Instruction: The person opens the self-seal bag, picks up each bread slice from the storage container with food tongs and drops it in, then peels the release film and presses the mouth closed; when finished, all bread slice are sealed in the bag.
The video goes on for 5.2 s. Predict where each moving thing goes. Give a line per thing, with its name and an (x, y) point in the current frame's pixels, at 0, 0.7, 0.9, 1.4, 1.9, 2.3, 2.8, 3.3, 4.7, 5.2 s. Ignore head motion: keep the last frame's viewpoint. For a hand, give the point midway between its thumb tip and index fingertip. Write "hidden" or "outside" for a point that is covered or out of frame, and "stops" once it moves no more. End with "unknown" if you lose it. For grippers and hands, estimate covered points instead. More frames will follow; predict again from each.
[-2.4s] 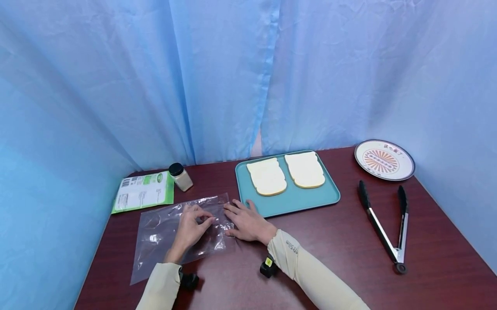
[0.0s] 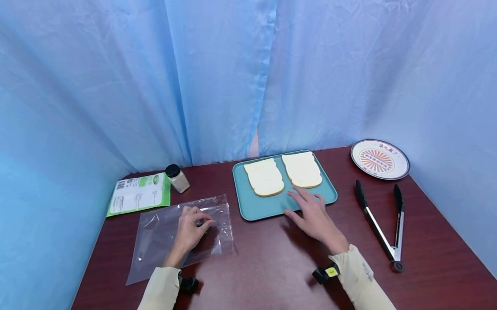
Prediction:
steel tongs with black tips: (387, 224) (387, 224) (387, 224) (387, 224) (386, 224) (387, 223) (386, 224) (388, 223) (336, 213) (330, 210)
right hand: (289, 202) (353, 206) (367, 210) (384, 213) (388, 213) (388, 215) (388, 216) (387, 215) (334, 204) (328, 200)

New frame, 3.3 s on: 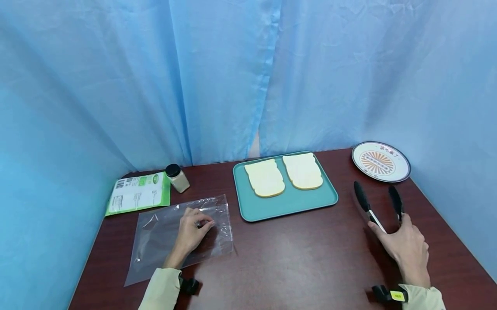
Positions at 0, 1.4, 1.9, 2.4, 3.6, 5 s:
steel tongs with black tips: (389, 226) (338, 215) (331, 212) (327, 212) (327, 211) (326, 220)
white bread slice: (303, 171) (303, 171) (303, 171) (303, 171) (303, 168) (282, 182)
right hand: (388, 218) (335, 205) (329, 202) (326, 201) (327, 204) (325, 217)

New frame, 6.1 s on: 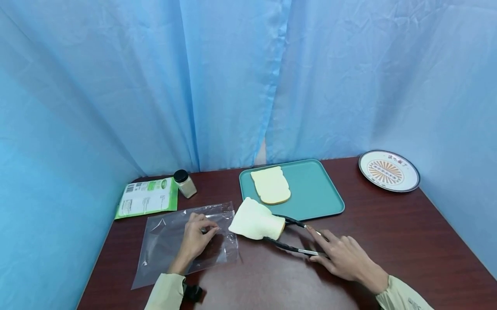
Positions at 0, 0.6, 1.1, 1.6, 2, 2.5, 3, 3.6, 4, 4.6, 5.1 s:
steel tongs with black tips: (309, 241) (296, 245) (288, 244) (282, 240) (274, 237) (269, 231) (265, 230) (258, 230) (254, 230) stops
white bread slice: (256, 221) (245, 230) (239, 234) (232, 235) (224, 236) (220, 234) (216, 234) (210, 235) (207, 237) stops
right hand: (311, 240) (301, 243) (294, 243) (286, 239) (278, 236) (274, 230) (269, 229) (262, 229) (258, 229) stops

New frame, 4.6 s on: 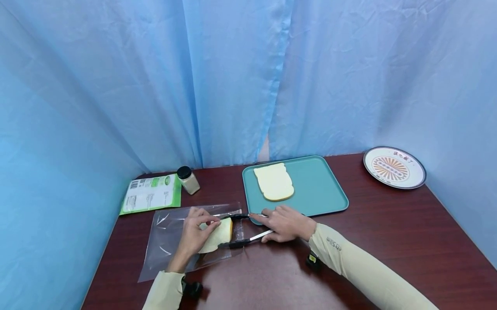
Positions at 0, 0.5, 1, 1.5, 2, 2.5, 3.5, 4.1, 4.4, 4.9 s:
steel tongs with black tips: (255, 227) (254, 227) (253, 226) (248, 229) (248, 229) (247, 229) (241, 228) (241, 228) (241, 225) (252, 222)
white bread slice: (209, 234) (209, 234) (206, 234) (201, 236) (201, 237) (201, 236) (195, 238) stops
right hand: (259, 227) (259, 226) (258, 225) (252, 227) (252, 228) (251, 228) (246, 226) (245, 225) (245, 223) (257, 219)

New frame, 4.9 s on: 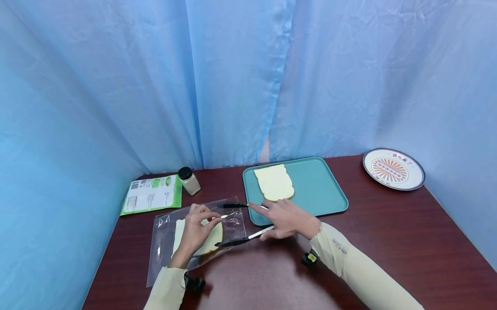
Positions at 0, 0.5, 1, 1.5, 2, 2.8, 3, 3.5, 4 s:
steel tongs with black tips: (253, 222) (291, 214) (311, 211) (299, 214) (294, 213) (294, 214) (296, 214) (298, 213) (303, 212)
right hand: (258, 220) (294, 214) (314, 211) (302, 213) (297, 212) (296, 213) (297, 213) (300, 213) (305, 214)

